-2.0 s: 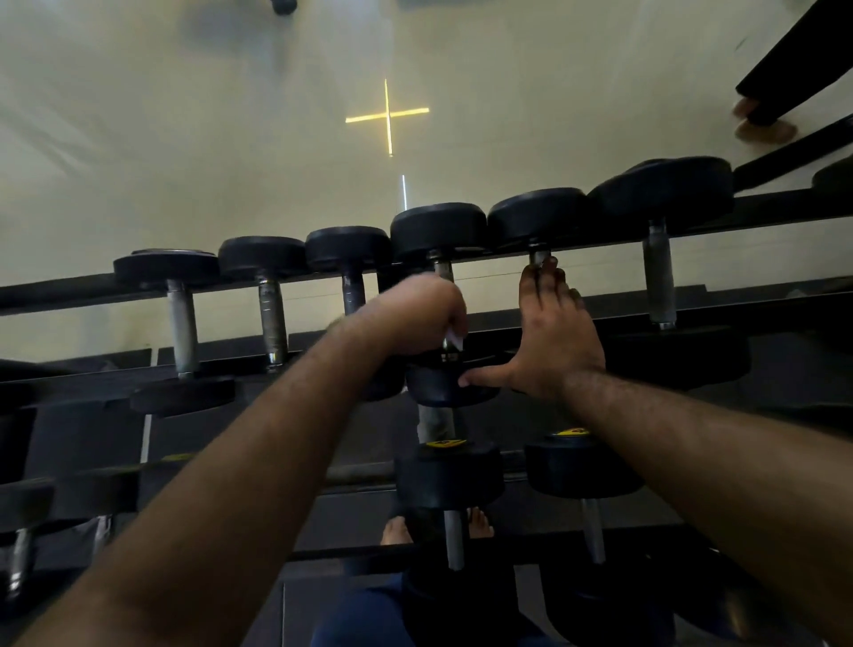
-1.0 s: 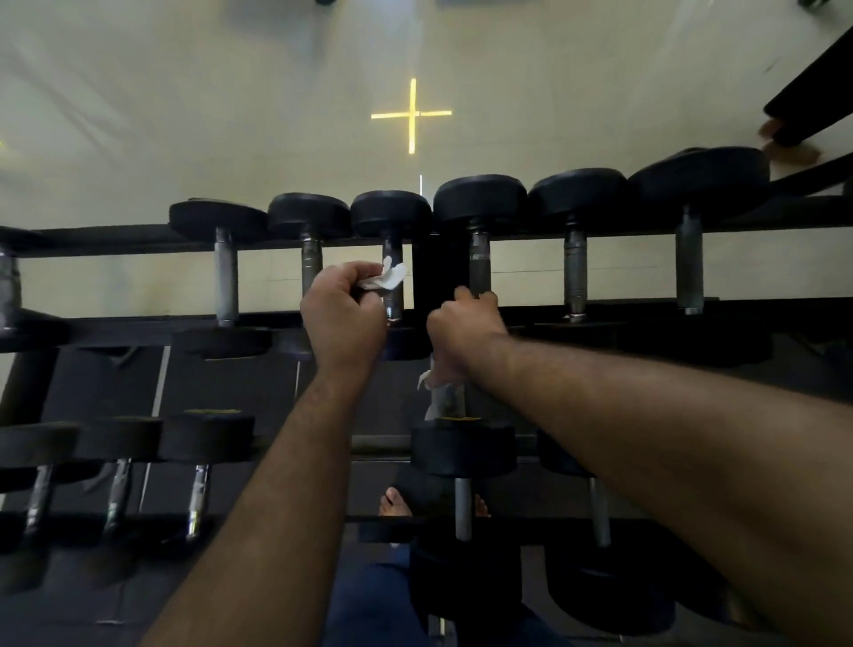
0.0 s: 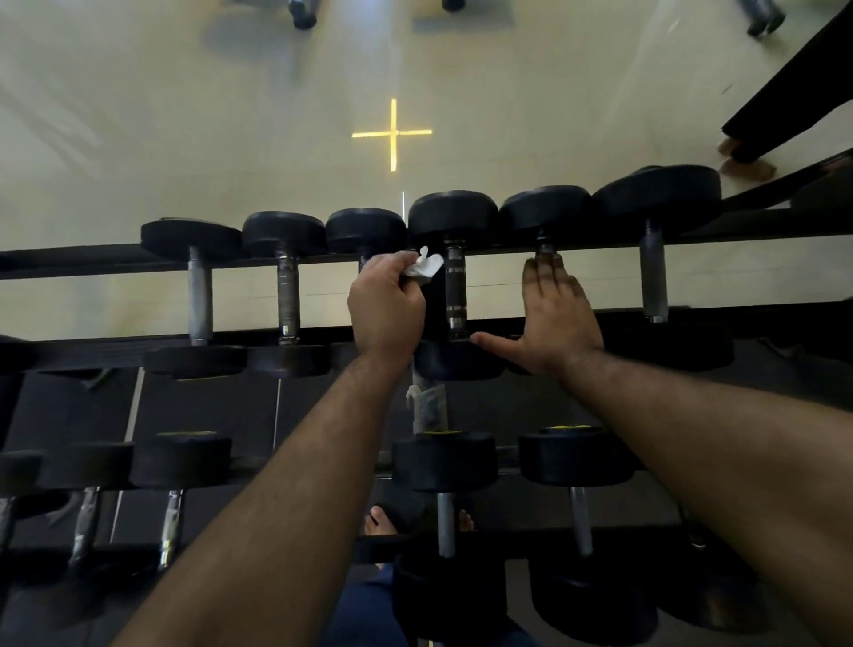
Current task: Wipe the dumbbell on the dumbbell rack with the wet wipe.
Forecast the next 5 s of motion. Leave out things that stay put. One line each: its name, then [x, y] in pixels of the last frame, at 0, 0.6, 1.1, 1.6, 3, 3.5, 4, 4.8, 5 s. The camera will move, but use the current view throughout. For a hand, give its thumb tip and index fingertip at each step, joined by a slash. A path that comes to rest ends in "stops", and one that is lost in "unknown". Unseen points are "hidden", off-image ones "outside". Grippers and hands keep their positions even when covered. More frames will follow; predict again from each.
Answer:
white wet wipe: [424, 267] [471, 253] [507, 302] [451, 328] [332, 260] [355, 317] [412, 259] [440, 325] [486, 322]
left hand: [402, 281]/[412, 255] [454, 272]/[465, 256] [497, 305]/[505, 304] [441, 335]/[448, 331] [335, 267]/[328, 252] [343, 325]/[349, 309] [398, 268]/[402, 249] [427, 321]/[435, 324] [469, 315]/[486, 313]
right hand: [473, 329]/[535, 259] [468, 352]/[529, 265] [470, 352]/[530, 266] [471, 348]/[527, 265] [392, 416]/[419, 365] [446, 385]/[429, 335] [462, 344]/[531, 254] [465, 360]/[523, 262] [467, 360]/[523, 264]

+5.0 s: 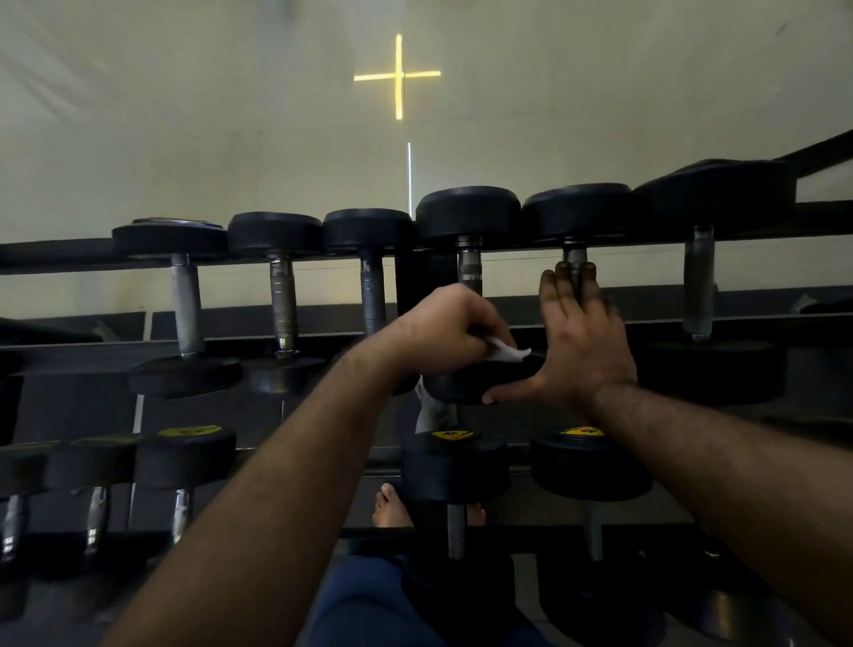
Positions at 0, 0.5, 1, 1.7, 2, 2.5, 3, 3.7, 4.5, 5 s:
white wet wipe: [504, 351] [493, 347] [456, 284] [473, 277] [480, 274] [461, 300] [561, 327] [600, 260] [611, 350] [578, 349]
left hand: [485, 342]/[504, 340] [482, 340]/[493, 337] [437, 281]/[460, 279] [475, 314]/[482, 311] [452, 287]/[469, 281] [447, 313]/[449, 327] [582, 318]/[555, 313] [596, 276]/[598, 254] [602, 344]/[607, 343] [582, 340]/[594, 338]
right hand: [481, 394]/[548, 274] [483, 395]/[549, 274] [483, 393]/[549, 277] [480, 395]/[548, 276] [478, 400]/[553, 279] [481, 408]/[558, 295] [665, 385]/[756, 286] [652, 346]/[735, 263] [631, 352]/[722, 258] [623, 375]/[718, 257]

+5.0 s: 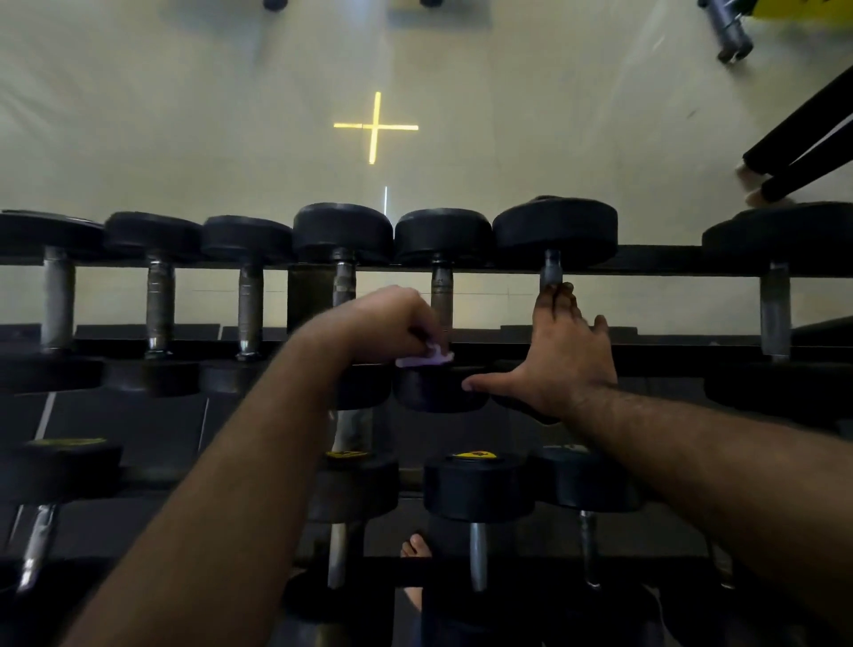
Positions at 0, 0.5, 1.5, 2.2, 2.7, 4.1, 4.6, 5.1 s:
white wet wipe: [426, 358] [448, 271] [435, 286] [343, 293] [356, 321] hidden [431, 355] [455, 278]
left hand: [429, 349]/[441, 348] [432, 281]/[443, 271] [419, 286]/[439, 274] [332, 302]/[336, 276] [344, 324]/[344, 300] [460, 352]/[455, 345] [421, 343]/[445, 347] [442, 286]/[457, 276]
right hand: [457, 382]/[554, 280] [455, 383]/[550, 280] [458, 375]/[544, 285] [370, 412]/[395, 374] [443, 418]/[423, 362] [463, 367]/[523, 291] [461, 386]/[526, 289] [462, 385]/[525, 291]

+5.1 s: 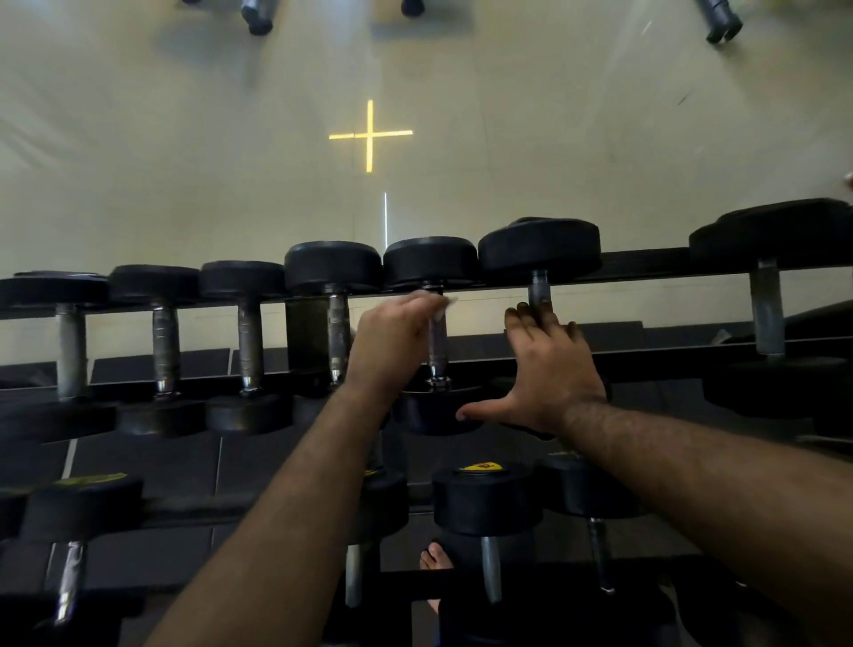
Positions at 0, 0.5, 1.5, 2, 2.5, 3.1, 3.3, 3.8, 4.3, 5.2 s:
white wet wipe: [443, 306] [405, 320] [324, 352] [312, 378] [383, 327] [453, 327] [461, 342] [480, 381] [444, 362] [449, 376]
left hand: [430, 314]/[444, 303] [450, 317]/[464, 308] [317, 368]/[308, 345] [301, 390]/[293, 369] [368, 328]/[368, 304] [434, 335]/[463, 325] [449, 357]/[457, 355] [460, 385]/[478, 381] [428, 356]/[438, 351] [417, 379]/[447, 379]
right hand: [454, 411]/[513, 311] [456, 413]/[512, 313] [370, 463]/[401, 401] [421, 431]/[408, 389] [448, 369]/[521, 301] [456, 397]/[526, 295] stops

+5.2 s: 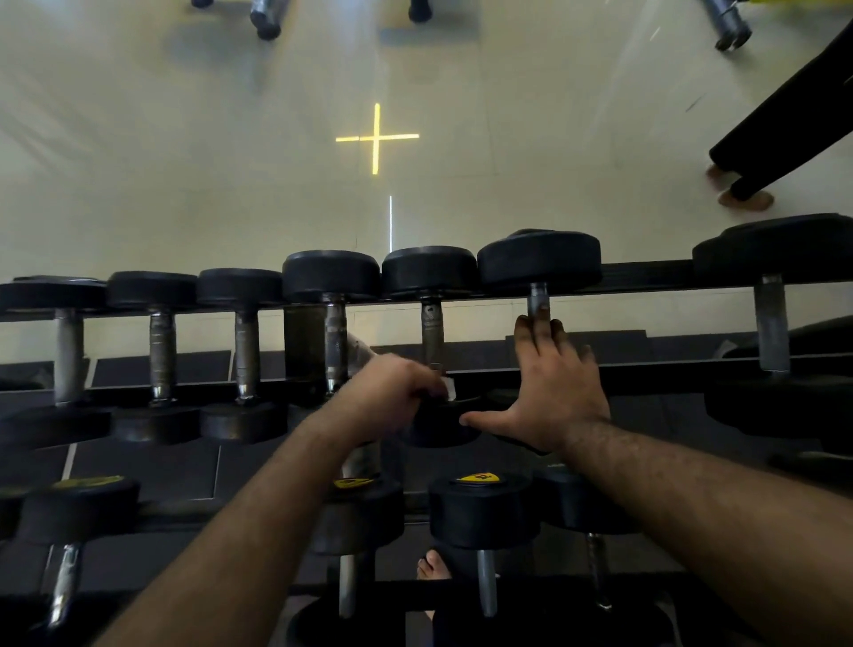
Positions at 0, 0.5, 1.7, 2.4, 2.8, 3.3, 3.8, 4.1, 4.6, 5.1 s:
white wet wipe: [445, 388] [450, 386] [441, 357] [585, 372] [632, 370] [603, 358] [547, 299] [575, 357] [574, 379] [572, 371]
left hand: [413, 390]/[444, 391] [435, 375]/[461, 375] [426, 366]/[434, 341] [567, 370]/[575, 358] [622, 348]/[614, 347] [590, 354]/[593, 350] [537, 306]/[542, 288] [554, 360]/[578, 352] [565, 377]/[591, 376] [574, 366]/[582, 360]
right hand: [455, 414]/[523, 310] [455, 415]/[522, 314] [454, 410]/[523, 333] [597, 373]/[597, 373] [644, 349]/[644, 347] [623, 329]/[615, 336] [592, 370]/[638, 281] [584, 367]/[634, 282] stops

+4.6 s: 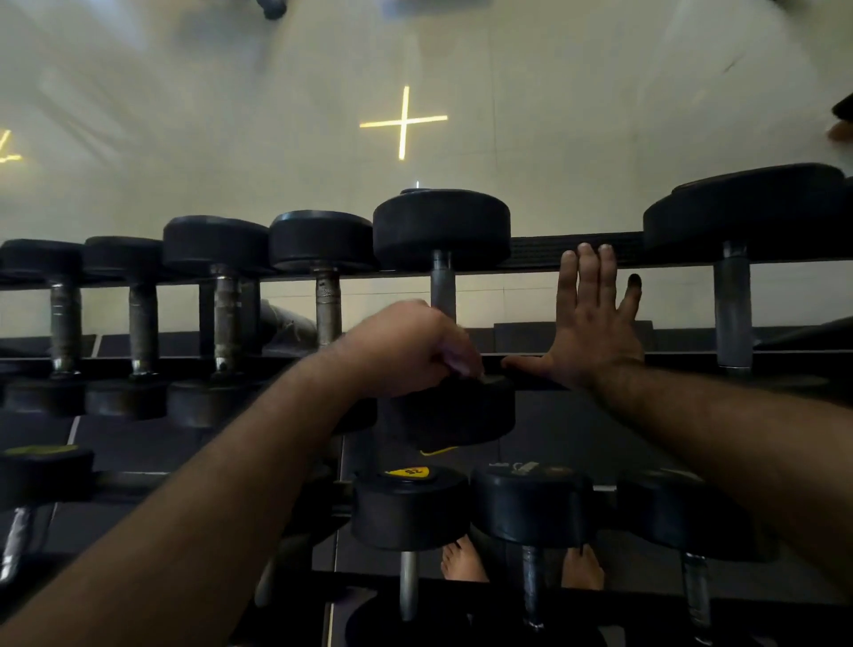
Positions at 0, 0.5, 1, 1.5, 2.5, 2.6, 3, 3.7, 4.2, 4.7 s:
white wet wipe: [462, 367] [456, 358] [433, 372] [446, 355] [426, 277] [391, 283] [449, 350] [418, 301] [413, 355] [415, 289]
left hand: [452, 364]/[483, 365] [459, 351]/[469, 345] [416, 366]/[427, 364] [424, 346]/[446, 345] [403, 293]/[420, 286] [369, 298]/[392, 285] [433, 338]/[459, 329] [416, 319]/[423, 300] [395, 337]/[418, 337] [407, 307]/[421, 289]

